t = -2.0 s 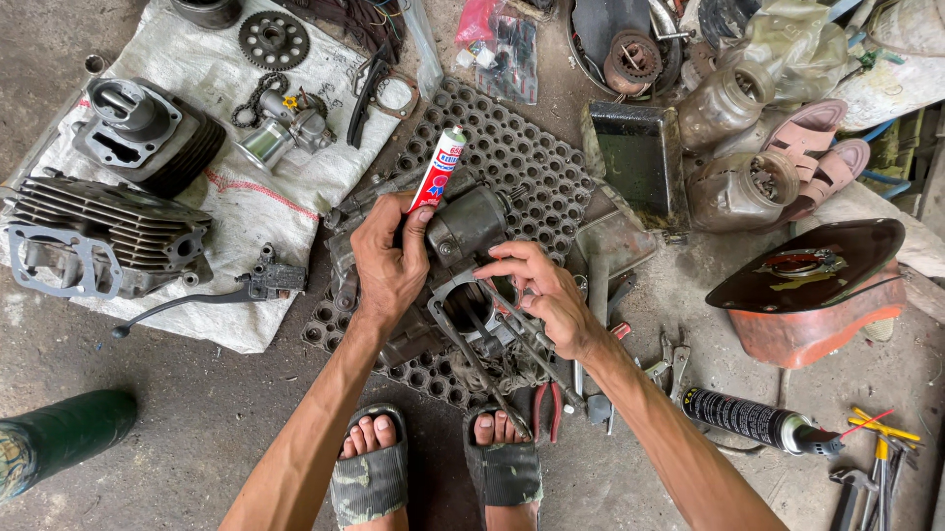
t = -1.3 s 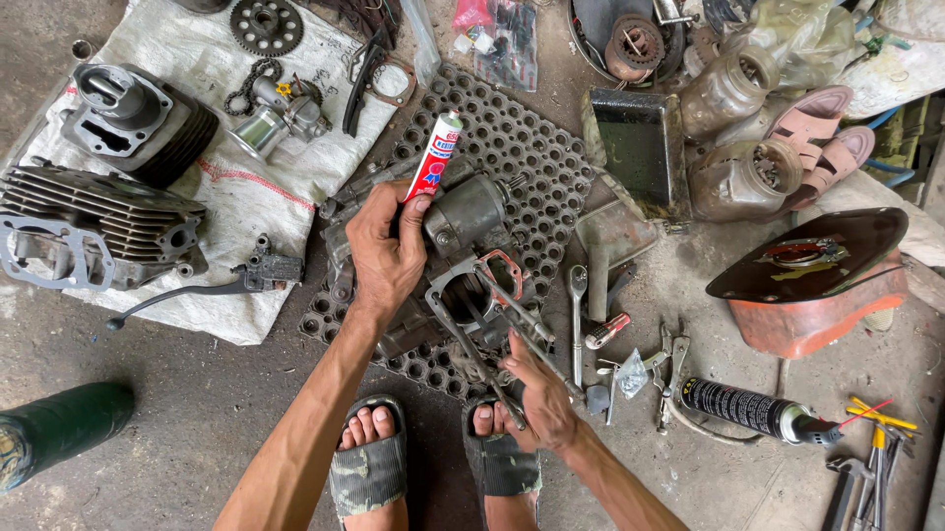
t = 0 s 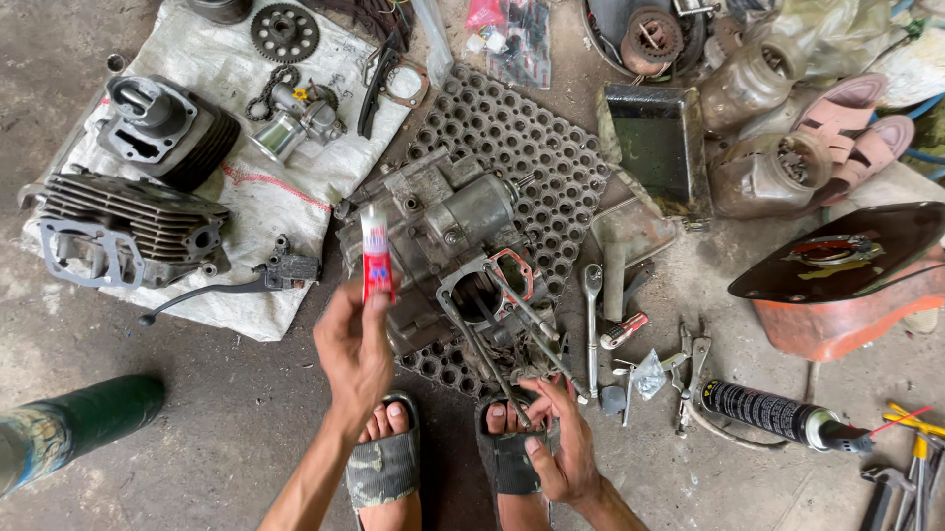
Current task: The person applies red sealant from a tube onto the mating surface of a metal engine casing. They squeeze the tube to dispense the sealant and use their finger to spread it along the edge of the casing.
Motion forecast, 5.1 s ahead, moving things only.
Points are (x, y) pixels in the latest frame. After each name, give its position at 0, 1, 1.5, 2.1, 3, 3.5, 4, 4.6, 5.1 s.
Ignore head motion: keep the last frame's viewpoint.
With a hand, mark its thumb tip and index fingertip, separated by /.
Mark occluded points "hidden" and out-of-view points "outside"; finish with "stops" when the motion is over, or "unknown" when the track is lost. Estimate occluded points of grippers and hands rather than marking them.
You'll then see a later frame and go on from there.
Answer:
red and white sealant tube: (376, 258) (474, 380) (474, 372) stops
left hand: (380, 299)/(390, 300) (455, 404)/(463, 417) (446, 388)/(455, 401) (441, 383)/(445, 400) (439, 386)/(453, 401) (437, 387)/(444, 404) (435, 389)/(448, 405) (438, 387)/(451, 400) (431, 388)/(434, 404)
right hand: (533, 441)/(540, 383) (524, 423)/(521, 360) (519, 398)/(512, 342) (498, 392)/(498, 328) (518, 371)/(507, 321) (518, 361)/(512, 320) (525, 365)/(519, 327) (490, 378)/(502, 314) (484, 376)/(497, 325)

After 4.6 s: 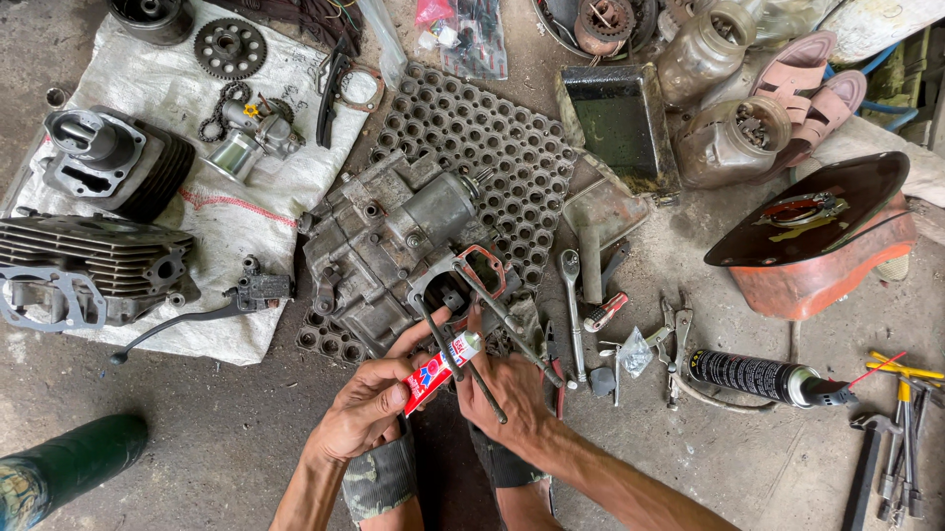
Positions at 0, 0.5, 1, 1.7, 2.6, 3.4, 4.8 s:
left hand: (406, 391)/(422, 402) (399, 393)/(406, 408) (406, 392)/(421, 404) (409, 391)/(415, 405) (412, 393)/(436, 398) (410, 392)/(442, 395) (412, 393)/(433, 399)
right hand: (470, 374)/(474, 309) (462, 373)/(468, 321) (455, 374)/(467, 299) (449, 372)/(474, 296) (495, 348)/(482, 331) (521, 339)/(517, 296) (524, 349)/(523, 316)

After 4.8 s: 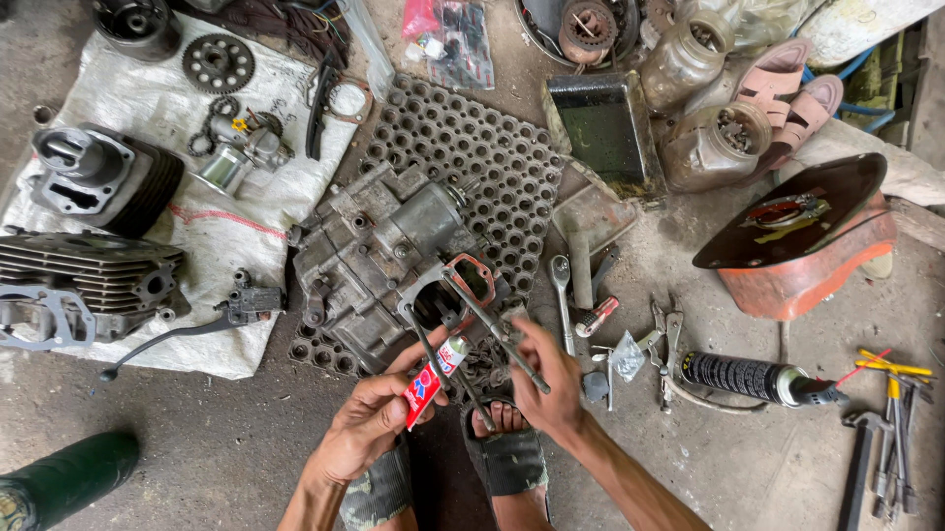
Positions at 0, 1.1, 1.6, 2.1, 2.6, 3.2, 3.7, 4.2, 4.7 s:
right hand: (516, 357)/(514, 324) (501, 421)/(482, 376) (516, 329)/(483, 292) (541, 290)/(474, 299) (530, 294)/(484, 301) (529, 290)/(477, 300) (523, 313)/(489, 307) (505, 361)/(473, 334) (469, 391)/(464, 323)

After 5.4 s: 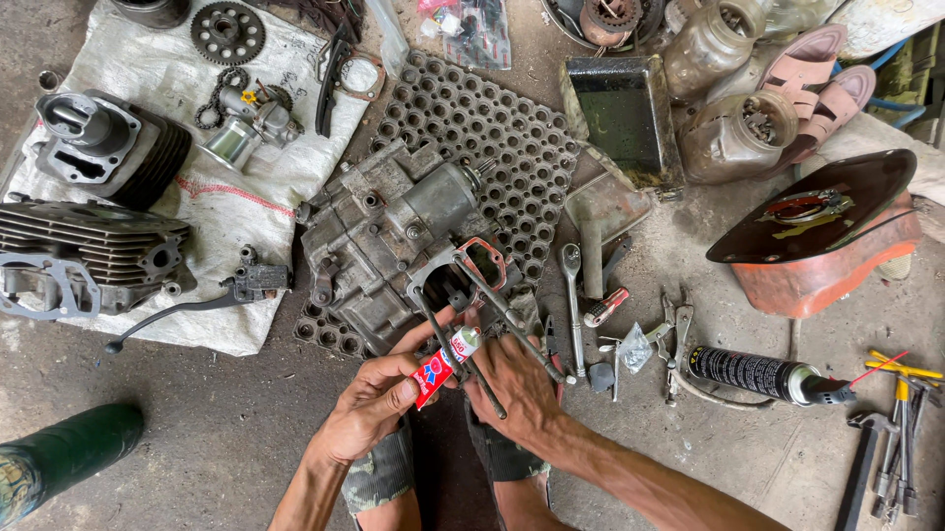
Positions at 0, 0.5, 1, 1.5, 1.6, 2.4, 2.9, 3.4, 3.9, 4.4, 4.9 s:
right hand: (475, 384)/(473, 326) (480, 374)/(477, 366) (505, 344)/(494, 304) (523, 330)/(531, 332) (523, 311)/(510, 288) (518, 337)/(513, 289) (531, 303)/(507, 258) (527, 306)/(502, 260) (532, 310)/(513, 263) (523, 297)/(466, 248) (506, 289)/(486, 236)

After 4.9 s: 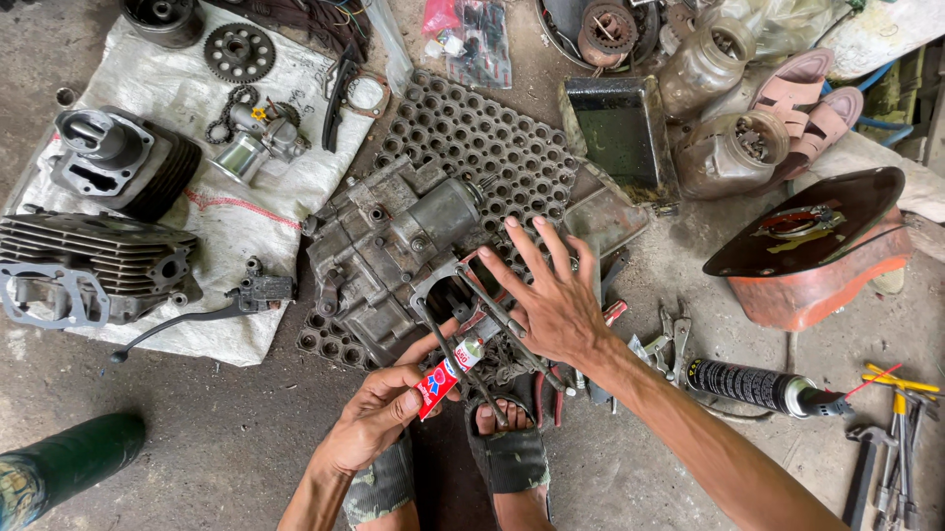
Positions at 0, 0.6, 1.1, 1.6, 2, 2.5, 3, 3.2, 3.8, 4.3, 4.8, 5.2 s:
red and white sealant tube: (447, 376) (453, 377) (392, 455) (413, 434) (373, 400) (364, 366) (324, 249) (357, 110) (470, 69) (400, 74) (411, 68) (411, 69)
metal engine casing with long studs: (409, 261) (409, 261) (409, 261) (409, 261) (409, 261) (409, 261) (409, 261) (409, 261) (419, 241) (437, 236) stops
left hand: (421, 395)/(442, 406) (435, 395)/(443, 410) (360, 497)/(386, 489) (384, 470)/(406, 462) (363, 446)/(379, 440) (361, 393)/(377, 397) (329, 289)/(346, 276) (350, 156)/(371, 151) (450, 97)/(449, 121) (403, 107)/(413, 119) stops
right hand: (508, 300)/(488, 248) (607, 364)/(614, 303) (519, 465)/(524, 373) (452, 440)/(461, 358) (499, 453)/(507, 379) (604, 387)/(556, 331) (627, 378)/(613, 302) (621, 342)/(612, 286) (717, 197)/(659, 147) (746, 42)/(638, 19) (552, 289)/(544, 234) (512, 280)/(485, 204)

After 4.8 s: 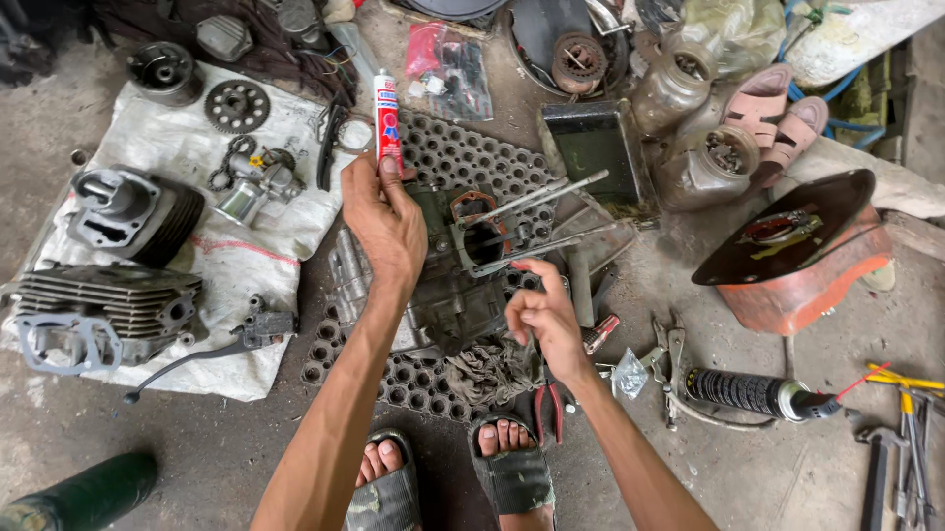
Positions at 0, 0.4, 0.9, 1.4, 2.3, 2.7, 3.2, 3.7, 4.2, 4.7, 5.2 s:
right hand: (535, 314)/(525, 261) (497, 307)/(467, 237) (500, 286)/(460, 223) (504, 288)/(472, 233) (512, 286)/(468, 241) (508, 269)/(461, 238) (513, 272)/(468, 230) (508, 278)/(459, 228) (506, 283)/(462, 234) (485, 341)/(488, 269) (469, 303)/(458, 216)

